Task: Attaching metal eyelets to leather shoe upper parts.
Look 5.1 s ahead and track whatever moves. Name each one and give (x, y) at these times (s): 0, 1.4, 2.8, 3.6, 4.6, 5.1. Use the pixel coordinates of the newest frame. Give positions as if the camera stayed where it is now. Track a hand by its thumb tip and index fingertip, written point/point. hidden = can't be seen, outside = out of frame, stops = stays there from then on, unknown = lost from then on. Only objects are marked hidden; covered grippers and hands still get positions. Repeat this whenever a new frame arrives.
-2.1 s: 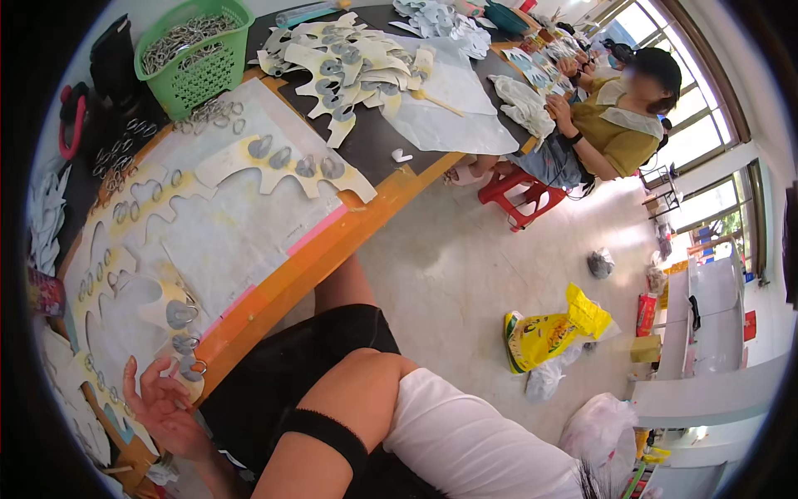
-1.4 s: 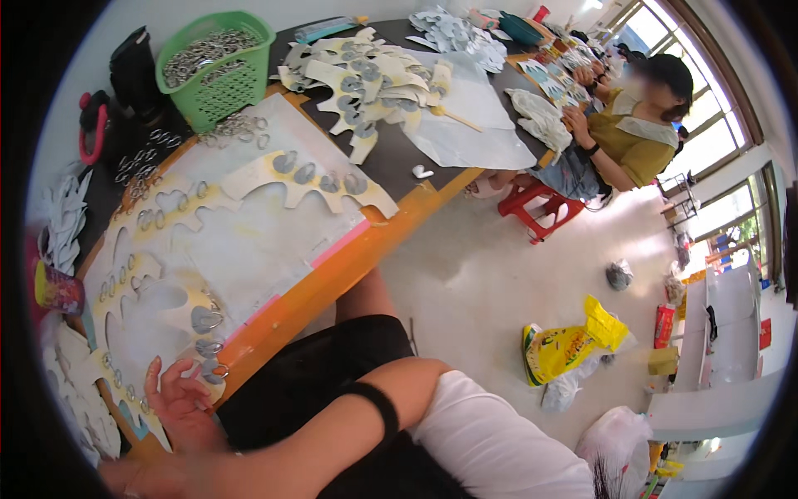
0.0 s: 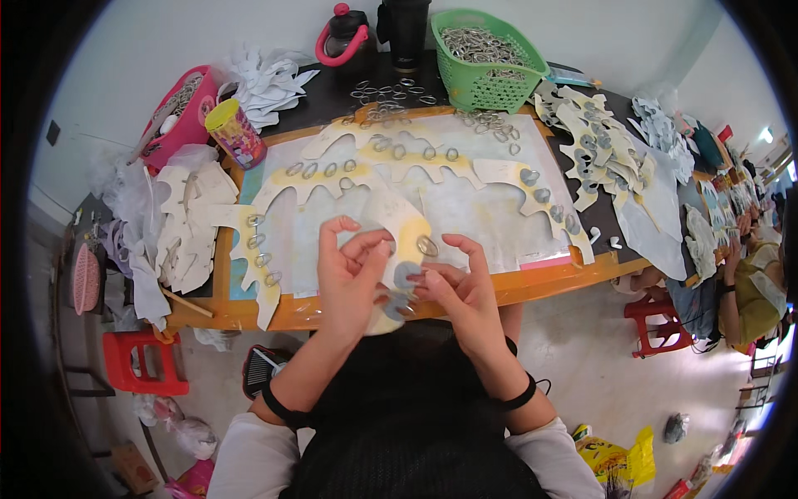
cream leather shoe piece with grey eyelet tabs: (397, 264) (420, 293) (470, 262) (460, 272) (458, 265) (467, 253)
left hand: (385, 241)/(368, 220) (366, 329)/(372, 265) (415, 289)/(415, 289) (417, 289)/(421, 285) (407, 294)/(414, 286) (401, 288)/(401, 280)
right hand: (436, 273)/(451, 237) (450, 280)/(449, 273) (451, 294)/(437, 274) (444, 319)/(445, 292) (439, 316)/(431, 284) (431, 297)/(419, 265)

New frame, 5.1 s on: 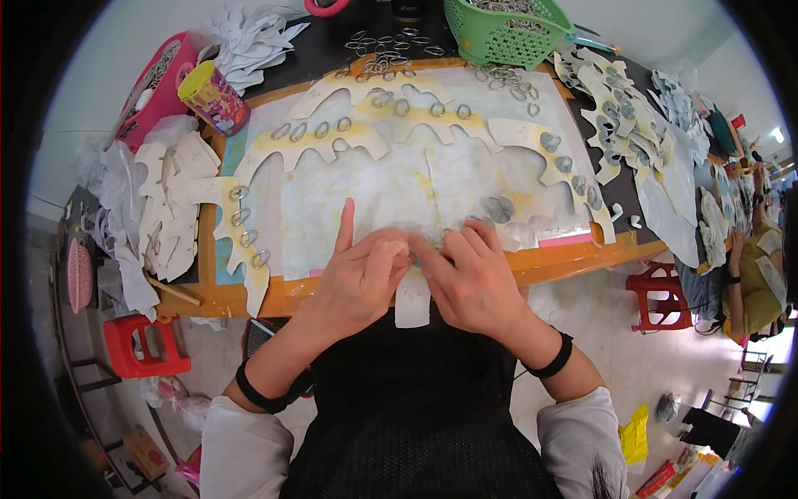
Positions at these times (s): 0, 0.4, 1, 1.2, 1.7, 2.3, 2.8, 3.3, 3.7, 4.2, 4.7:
cream leather shoe piece with grey eyelet tabs: (480, 225) (473, 243) (450, 264) (440, 269) (456, 285) (441, 311) (415, 268) (412, 271) (417, 263) stops
left hand: (405, 262)/(406, 254) (399, 289)/(421, 263) (406, 289)/(416, 275) (414, 274)/(417, 254) (425, 270)/(415, 268) (366, 262)/(415, 287) (386, 255)/(365, 228) (413, 298)/(356, 254) (429, 313)/(377, 277) (435, 355)/(427, 300) (422, 396)/(422, 332)
right hand: (438, 271)/(426, 236) (446, 291)/(444, 264) (474, 235)/(473, 211) (456, 260)/(452, 247) (454, 278)/(455, 255) (447, 286)/(449, 293) (456, 248)/(452, 210) (460, 302)/(458, 268) (425, 329)/(427, 326) (430, 349)/(442, 346) (636, 267)/(622, 265)

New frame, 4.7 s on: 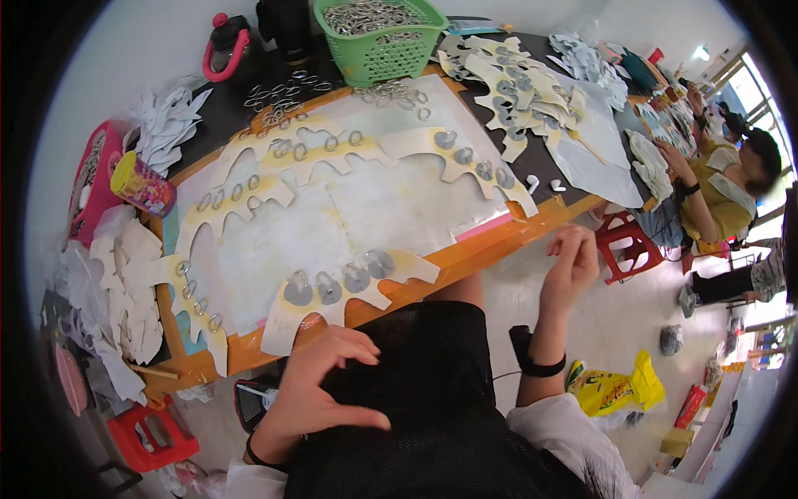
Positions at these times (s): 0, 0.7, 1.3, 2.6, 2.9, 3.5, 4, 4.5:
cream leather shoe piece with grey eyelet tabs: (347, 294) (347, 294) (347, 294) (259, 252) stops
cream leather shoe piece with grey eyelet tabs: (468, 168) (468, 168) (468, 168) (468, 168) (468, 168) (459, 200) (486, 286) (416, 272)
left hand: (391, 411)/(371, 353) (339, 352)/(329, 332) (307, 337)/(298, 323) (224, 268)/(190, 236) (268, 285)/(238, 244) (369, 306)/(354, 263) (426, 250)/(431, 219) (355, 295)/(356, 281)
right hand: (572, 229)/(558, 232) (577, 203)/(601, 204) (571, 191)/(600, 197) (551, 198)/(569, 205) (552, 236)/(585, 220) (529, 229)/(524, 210) (563, 265)/(546, 251) (510, 243)/(505, 220)

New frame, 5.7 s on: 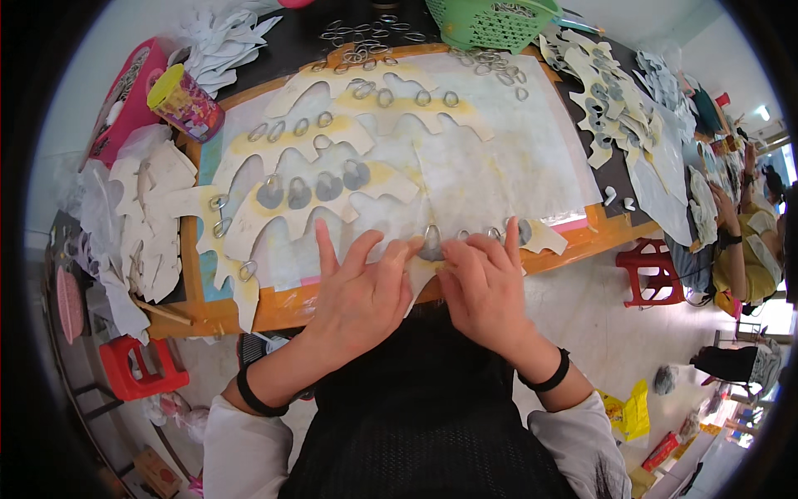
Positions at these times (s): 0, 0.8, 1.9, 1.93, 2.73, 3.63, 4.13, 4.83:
cream leather shoe piece with grey eyelet tabs: (464, 247) (456, 253) (463, 255) (462, 255) (442, 329) (409, 278) (386, 292) (408, 278)
left hand: (401, 270)/(405, 244) (415, 251)/(425, 240) (402, 286)/(422, 257) (401, 288)/(420, 260) (403, 298)/(409, 307) (356, 271)/(332, 227) (246, 286)/(234, 256) (381, 280)/(372, 247)
right hand: (448, 270)/(451, 246) (447, 258)/(450, 243) (449, 235)/(453, 218) (444, 240)/(448, 223) (452, 309)/(446, 308) (422, 290)/(416, 254) (398, 301)/(386, 262) (439, 267)/(435, 239)

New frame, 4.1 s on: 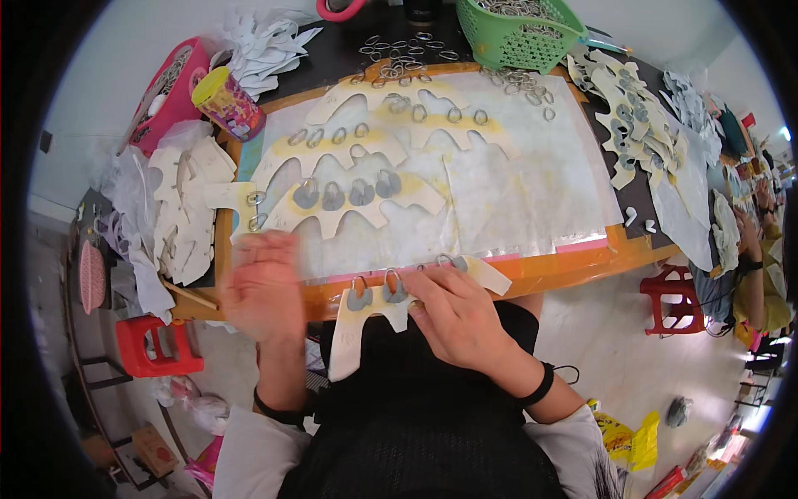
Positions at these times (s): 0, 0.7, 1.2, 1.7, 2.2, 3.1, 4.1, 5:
cream leather shoe piece with grey eyelet tabs: (409, 298) (427, 286) (410, 299) (417, 297) (425, 293) (421, 293) (417, 293) (422, 300)
left hand: (275, 276)/(266, 248) (405, 286)/(399, 253) (382, 303)/(376, 260) (401, 298)/(396, 264) (401, 300)/(415, 292) (396, 301)/(406, 288) (403, 307)/(402, 278) (404, 334)/(406, 307)
right hand: (419, 307)/(411, 268) (461, 276)/(459, 249) (424, 288)/(424, 277) (418, 285)/(422, 278) (440, 285)/(446, 277) (432, 307)/(435, 273) (428, 292)/(418, 280) (441, 311)/(432, 297)

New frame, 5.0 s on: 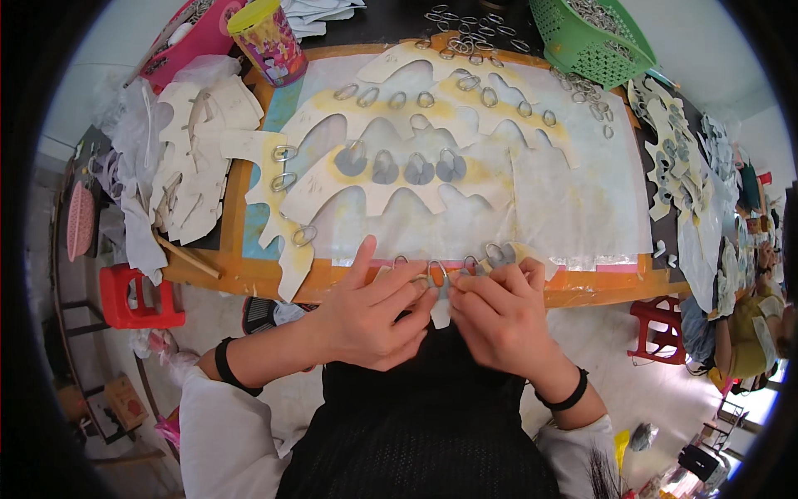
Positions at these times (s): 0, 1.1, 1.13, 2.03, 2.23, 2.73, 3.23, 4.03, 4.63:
cream leather shoe piece with grey eyelet tabs: (449, 292) (483, 298) (477, 299) (459, 330) (454, 329) (465, 354) (449, 380) (464, 357) (452, 333)
left hand: (422, 325)/(430, 297) (435, 336)/(421, 285) (447, 333)/(435, 292) (440, 331)/(454, 315) (462, 308)/(481, 287) (454, 320)/(474, 284) (448, 398)/(459, 318) (458, 322)/(456, 326) (431, 290)/(438, 292)
right hand: (466, 306)/(462, 291) (516, 275)/(531, 258) (515, 280)/(530, 263) (488, 314)/(491, 327) (478, 325)/(481, 314) (566, 393)/(516, 290) (484, 357)/(487, 355) (476, 345)/(490, 339) (481, 320)/(471, 318)

